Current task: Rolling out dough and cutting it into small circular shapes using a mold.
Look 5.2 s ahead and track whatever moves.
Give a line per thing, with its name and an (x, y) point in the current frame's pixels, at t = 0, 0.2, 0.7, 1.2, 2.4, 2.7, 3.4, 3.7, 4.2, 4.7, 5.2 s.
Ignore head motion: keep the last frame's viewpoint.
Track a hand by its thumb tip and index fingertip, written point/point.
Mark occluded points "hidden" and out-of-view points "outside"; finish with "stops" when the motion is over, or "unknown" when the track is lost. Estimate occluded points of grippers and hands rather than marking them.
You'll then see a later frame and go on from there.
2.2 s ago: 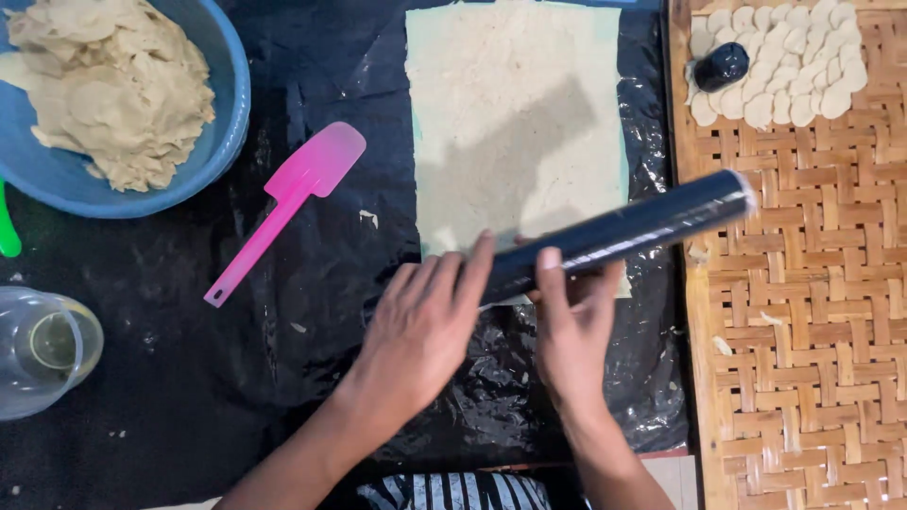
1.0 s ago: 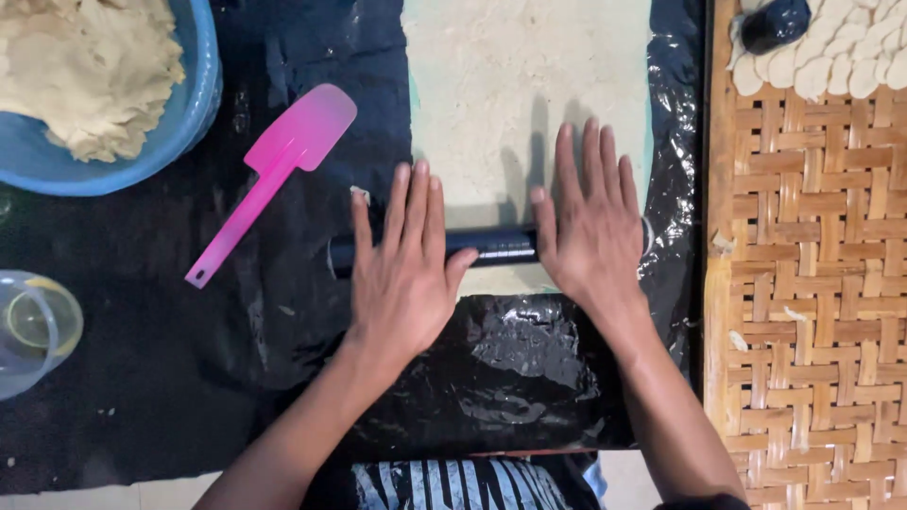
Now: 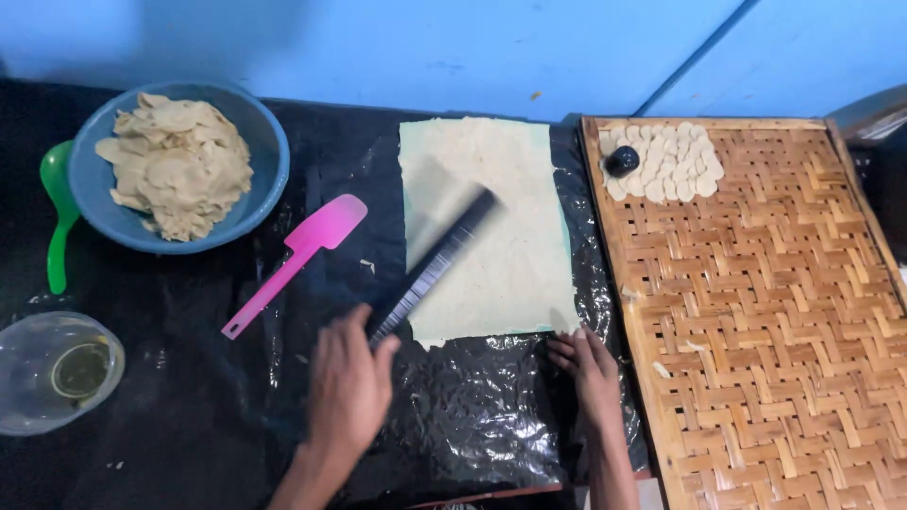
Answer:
black rolling pin: (422, 280) (350, 218) (360, 195) (347, 200) stops
small black round mold: (621, 162) (621, 162) (621, 162) (621, 162) (639, 152) (469, 218) (454, 214) (457, 214) (500, 214) (487, 211) (483, 208)
left hand: (392, 340)/(362, 308) (352, 269)/(321, 247) (373, 247)/(356, 226) (387, 257)/(382, 245) (423, 194)/(435, 176) stops
right hand: (583, 331)/(575, 321) (582, 324)/(566, 317) (577, 341)/(575, 323) (558, 338)/(558, 342) (605, 147)/(637, 132) (458, 214)/(479, 179) (439, 206)/(463, 193) (437, 212)/(458, 197) (484, 211)/(510, 182) (464, 200)/(492, 196) (464, 207)/(486, 192)

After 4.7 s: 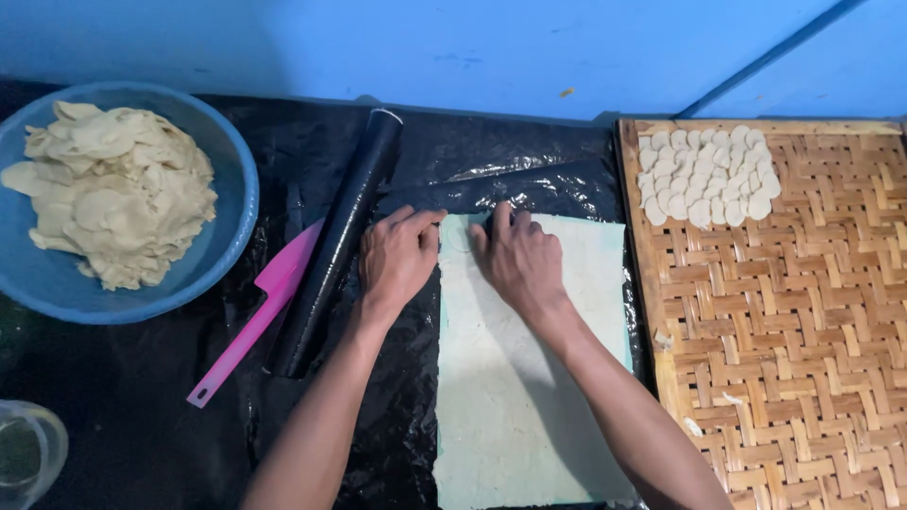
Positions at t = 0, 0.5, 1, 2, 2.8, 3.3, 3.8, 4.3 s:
small black round mold: (493, 227) (491, 226) (543, 228) (521, 226) (559, 231) (554, 229) (556, 225) (588, 232)
right hand: (472, 233)/(503, 227) (472, 241)/(497, 222) (527, 235)/(556, 207) (507, 230)/(536, 222) (542, 244)/(571, 216) (537, 232)/(560, 229) (539, 226)/(568, 227) (574, 242)/(602, 223)

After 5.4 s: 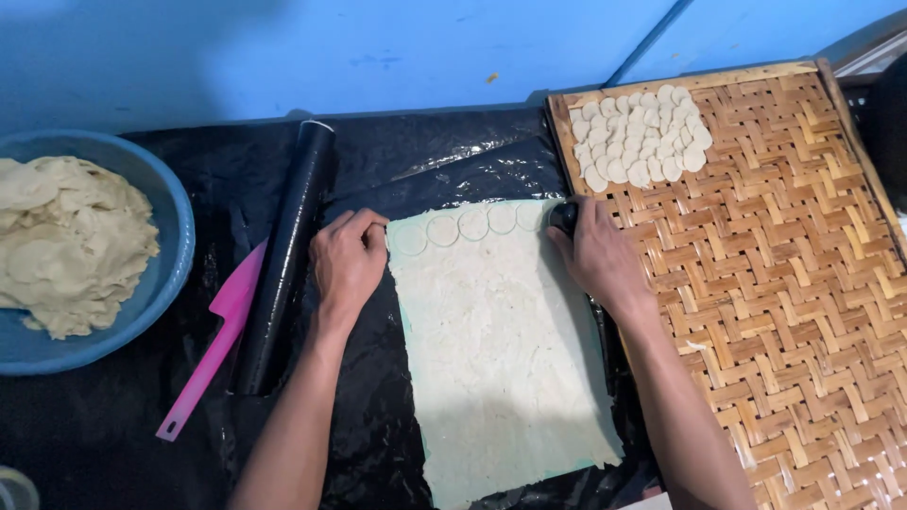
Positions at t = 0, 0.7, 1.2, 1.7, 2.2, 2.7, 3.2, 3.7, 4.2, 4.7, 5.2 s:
small black round mold: (564, 217) (554, 209) (422, 276) (404, 271) (404, 271) (436, 268) (432, 261) (433, 260) (466, 255) (459, 253) (500, 248)
right hand: (551, 230)/(581, 203) (535, 208)/(569, 206) (413, 294)/(434, 257) (384, 280)/(419, 268) (386, 290)/(413, 264) (427, 283)/(447, 252) (414, 272)/(443, 254) (421, 269)/(448, 247) (454, 271)/(476, 240) (444, 272)/(466, 253) (484, 257)/(505, 236)

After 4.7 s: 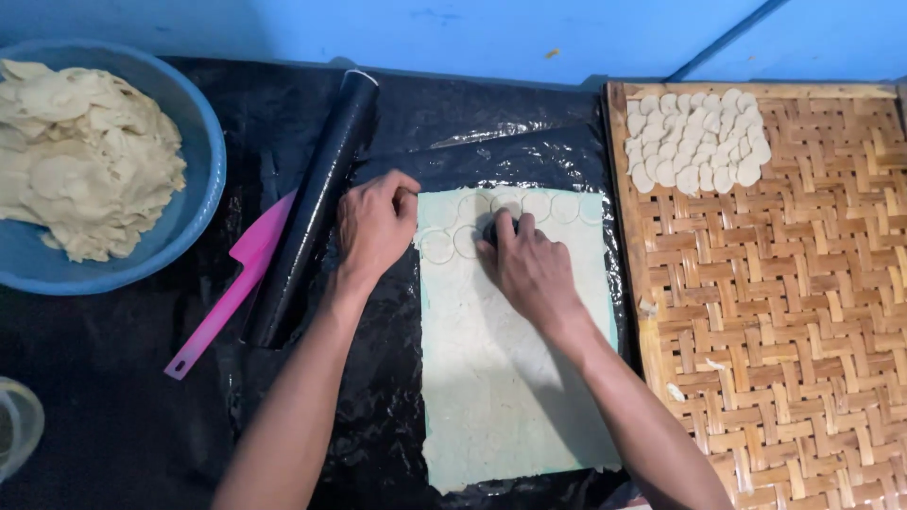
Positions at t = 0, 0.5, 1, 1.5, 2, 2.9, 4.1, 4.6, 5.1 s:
small black round mold: (495, 231) (539, 232) (537, 238) (523, 229) (520, 226) (546, 219) (581, 219) (577, 215) (596, 217)
right hand: (477, 248)/(501, 232) (522, 239)/(546, 220) (525, 247)/(557, 214) (508, 230)/(540, 233) (504, 236)/(533, 223) (526, 225)/(560, 213) (568, 228)/(598, 206) (560, 220)/(594, 215) (611, 193)/(591, 203)

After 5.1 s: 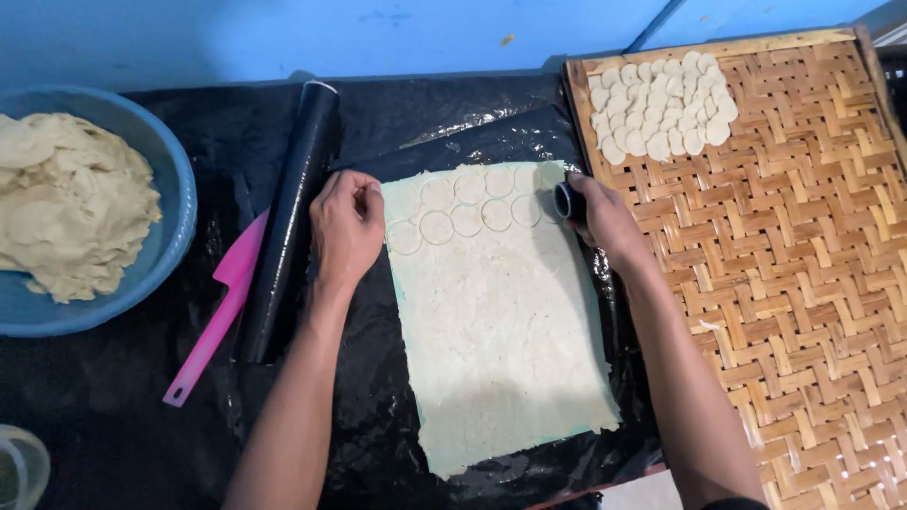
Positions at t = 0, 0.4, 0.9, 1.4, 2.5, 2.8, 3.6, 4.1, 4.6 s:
small black round mold: (570, 200) (563, 193) (486, 212) (408, 246) (441, 241) (439, 238) (482, 223) (472, 228) (470, 235)
left hand: (374, 185)/(372, 188) (380, 195)/(377, 187) (374, 183)/(370, 166) (368, 192)/(374, 173) (373, 195)/(377, 173) (373, 195)/(377, 175) (372, 194)/(377, 176) (373, 194)/(378, 175) (375, 183)/(375, 186)
right hand: (581, 174)/(564, 186) (579, 166)/(555, 177) (470, 223)/(501, 192) (388, 269)/(415, 239) (430, 257)/(454, 224) (424, 246)/(456, 233) (465, 232)/(492, 205) (455, 237)/(491, 226) (454, 253)/(474, 224)

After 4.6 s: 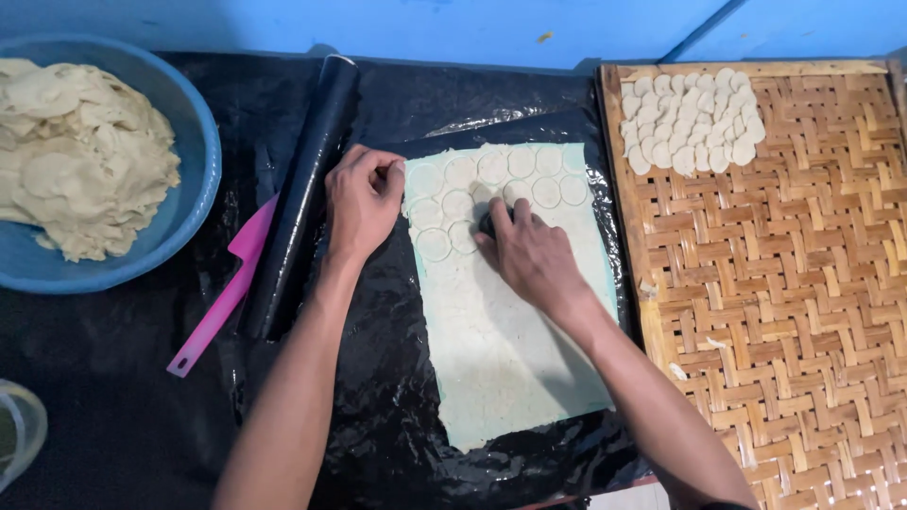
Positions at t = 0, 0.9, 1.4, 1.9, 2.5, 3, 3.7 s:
small black round mold: (490, 224) (517, 214) (514, 212) (523, 215) (547, 210) (546, 211) (574, 206)
right hand: (473, 240)/(495, 213) (504, 229)/(535, 201) (495, 228)/(518, 206) (513, 219)/(534, 205) (529, 209)/(565, 214) (532, 211)/(561, 205) (553, 210)/(587, 208)

